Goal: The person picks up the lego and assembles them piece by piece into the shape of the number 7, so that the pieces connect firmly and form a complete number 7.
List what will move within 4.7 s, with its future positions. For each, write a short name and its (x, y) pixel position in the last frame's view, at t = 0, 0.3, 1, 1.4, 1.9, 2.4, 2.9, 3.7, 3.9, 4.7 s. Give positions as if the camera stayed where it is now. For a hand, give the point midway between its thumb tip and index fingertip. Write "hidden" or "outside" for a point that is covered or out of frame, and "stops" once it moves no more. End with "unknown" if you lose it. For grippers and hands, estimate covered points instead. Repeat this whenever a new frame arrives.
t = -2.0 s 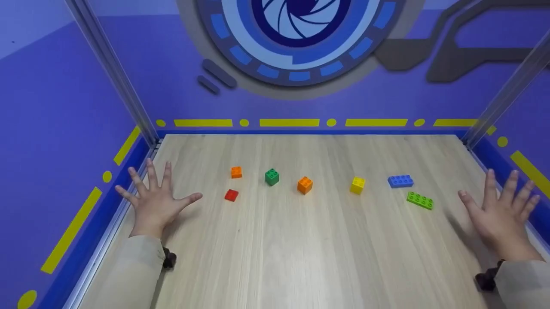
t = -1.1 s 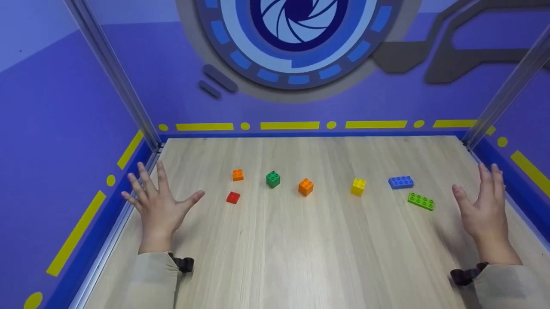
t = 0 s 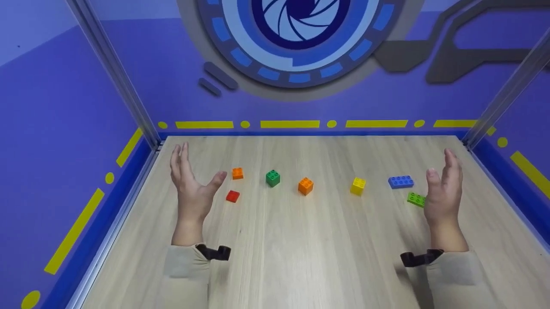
dark green square brick: (272, 178) (272, 178) (272, 178) (272, 178) (272, 178) (273, 176) (273, 182) (288, 189) (289, 190) (296, 196)
yellow square brick: (357, 186) (357, 186) (357, 186) (357, 186) (357, 186) (358, 186) (358, 186) (354, 187) (347, 190) (314, 210)
left hand: (211, 160) (219, 156) (245, 162) (256, 171) (270, 176) (275, 177) (277, 182) (289, 190) (291, 190) (299, 196)
right hand: (440, 162) (429, 159) (403, 166) (390, 173) (370, 179) (366, 186) (367, 187) (362, 188) (355, 191) (322, 209)

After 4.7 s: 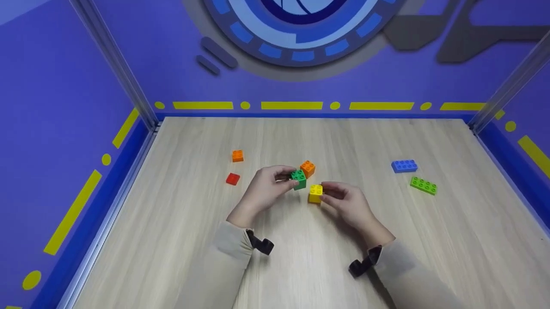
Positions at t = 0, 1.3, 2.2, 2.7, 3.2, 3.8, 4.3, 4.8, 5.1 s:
dark green square brick: (298, 179) (307, 195) stops
yellow square brick: (315, 194) (306, 208) stops
left hand: (301, 179) (311, 196) (311, 198) (311, 199) (311, 199) (311, 182) (308, 166) (311, 169) (311, 170)
right hand: (324, 193) (313, 205) (313, 199) stops

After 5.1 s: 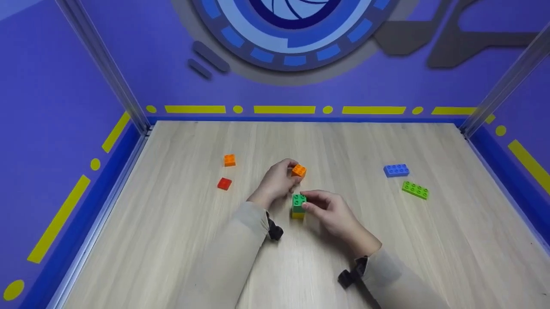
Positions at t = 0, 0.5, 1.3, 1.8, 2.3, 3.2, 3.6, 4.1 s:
tall orange square brick: (298, 173) (296, 172) (297, 181) (294, 184) (299, 191) stops
left hand: (303, 175) (299, 173) (300, 181) (297, 187) (304, 194) (306, 198) stops

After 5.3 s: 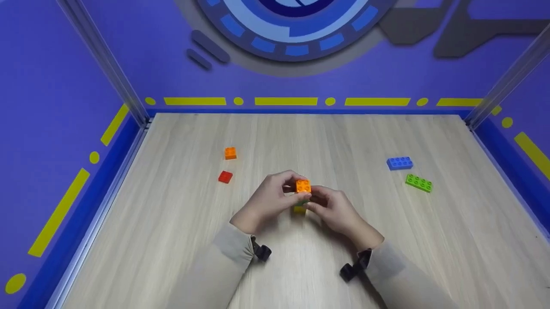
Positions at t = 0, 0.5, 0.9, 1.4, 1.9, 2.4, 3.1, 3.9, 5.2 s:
lime green 2x4 plate: (418, 183) (418, 183) (418, 183) (418, 183) (418, 183) (418, 183) (420, 181) (397, 168) (325, 179)
right hand: (306, 200) (305, 200) (305, 200) (323, 193) (371, 183) (411, 179) (427, 187) (404, 174) (333, 184)

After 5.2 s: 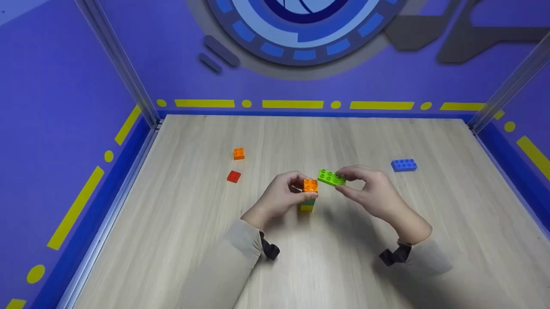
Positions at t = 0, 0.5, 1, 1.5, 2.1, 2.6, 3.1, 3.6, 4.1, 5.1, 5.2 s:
lime green 2x4 plate: (332, 179) (309, 183) (304, 182) stops
left hand: (318, 194) (317, 193) (317, 192) (318, 193) (316, 193) (316, 192) (312, 193) (269, 177) (237, 177) (242, 180) (246, 180)
right hand: (339, 184) (317, 188) (313, 187) stops

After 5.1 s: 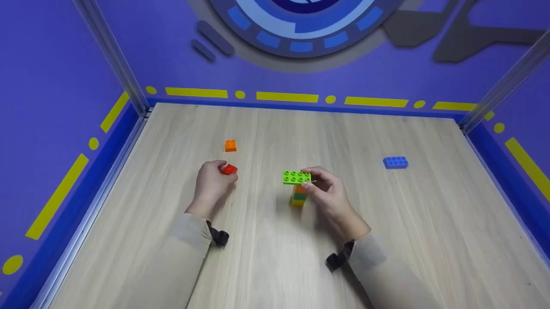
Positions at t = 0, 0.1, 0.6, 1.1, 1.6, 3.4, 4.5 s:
red square plate: (229, 169) (231, 169) (243, 171) (258, 167) (273, 172) (277, 176) (277, 176)
left hand: (233, 172) (237, 173) (250, 175) (265, 172) (279, 177) (290, 184) (290, 184)
right hand: (305, 181) (304, 181) (305, 181) (304, 181) (304, 181) (318, 175) (405, 168)

